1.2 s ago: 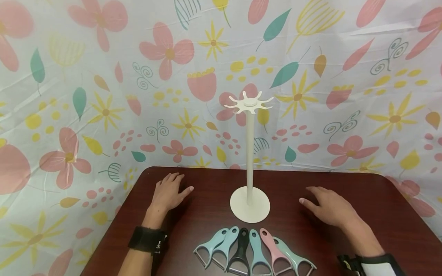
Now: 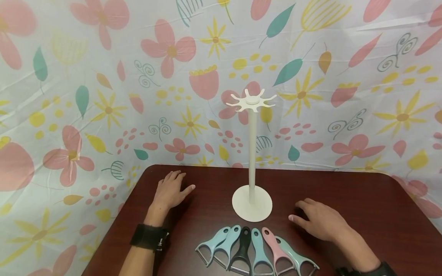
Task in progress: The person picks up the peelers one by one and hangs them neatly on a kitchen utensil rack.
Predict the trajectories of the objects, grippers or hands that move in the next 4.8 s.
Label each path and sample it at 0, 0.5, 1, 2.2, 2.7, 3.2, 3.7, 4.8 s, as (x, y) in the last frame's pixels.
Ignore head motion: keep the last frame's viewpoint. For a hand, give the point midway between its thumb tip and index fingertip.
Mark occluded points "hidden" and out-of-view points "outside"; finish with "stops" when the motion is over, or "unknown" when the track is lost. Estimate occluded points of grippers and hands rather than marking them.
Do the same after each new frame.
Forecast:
pale green peeler: (291, 255) (291, 255) (291, 255) (291, 255) (294, 251) (295, 249) (298, 246) (293, 229)
left hand: (195, 180) (196, 180) (197, 180) (197, 180) (197, 180) (197, 181) (198, 180) (213, 183)
right hand: (299, 214) (297, 223) (298, 233) (301, 256) (302, 257) (305, 256) (308, 251) (301, 234)

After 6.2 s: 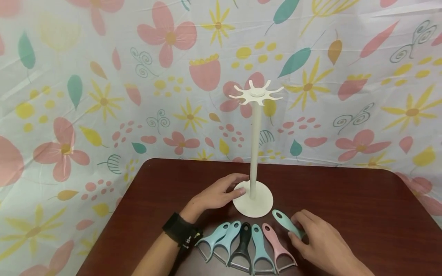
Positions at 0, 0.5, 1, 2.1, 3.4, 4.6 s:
pale green peeler: (291, 226) (287, 221) (282, 208) (276, 187) (292, 138) (287, 105)
left hand: (253, 184) (260, 183) (267, 181) stops
right hand: (298, 231) (294, 225) (288, 212) (283, 192) (299, 143) (293, 109)

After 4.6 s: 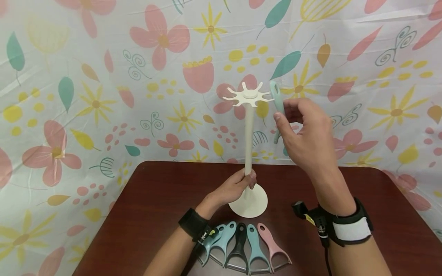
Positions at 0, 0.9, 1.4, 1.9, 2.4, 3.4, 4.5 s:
pale green peeler: (279, 106) (271, 112) (266, 115) stops
right hand: (285, 110) (276, 115) (275, 118) (280, 128) (280, 147) (279, 171) (276, 193)

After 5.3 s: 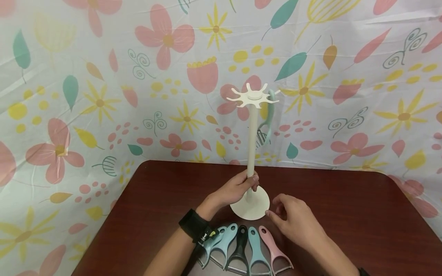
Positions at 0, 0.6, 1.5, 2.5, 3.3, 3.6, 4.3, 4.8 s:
pink peeler: (273, 248) (273, 248) (273, 248) (270, 239) (268, 238) (268, 237) (269, 230) (272, 221)
right hand: (277, 211) (275, 222) (276, 237) (277, 242) (278, 244) (277, 244) (276, 234) (275, 223)

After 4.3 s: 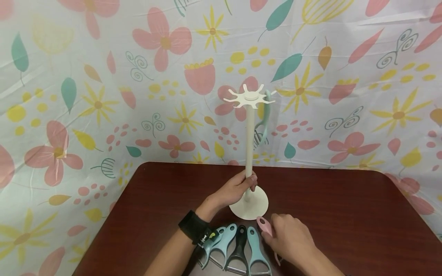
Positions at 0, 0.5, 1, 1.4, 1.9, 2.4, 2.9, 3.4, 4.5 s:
pink peeler: (267, 229) (270, 220) (268, 215) (267, 204) (271, 192) (276, 177) (278, 167) (278, 161) (278, 144)
right hand: (275, 233) (274, 222) (273, 216) (272, 206) (275, 192) (279, 177) (282, 168) (284, 162) (284, 147)

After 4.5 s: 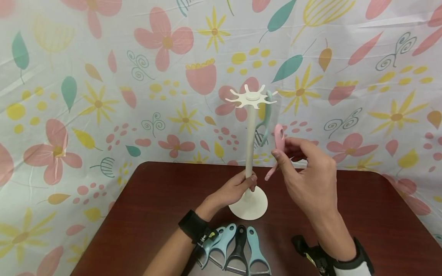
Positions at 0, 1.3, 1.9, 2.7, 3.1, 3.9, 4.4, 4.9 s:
pink peeler: (280, 144) (283, 123) (275, 117) (269, 119) stops
right hand: (285, 147) (286, 126) (279, 119) (274, 119) (273, 120) (270, 126) (270, 130) (276, 135)

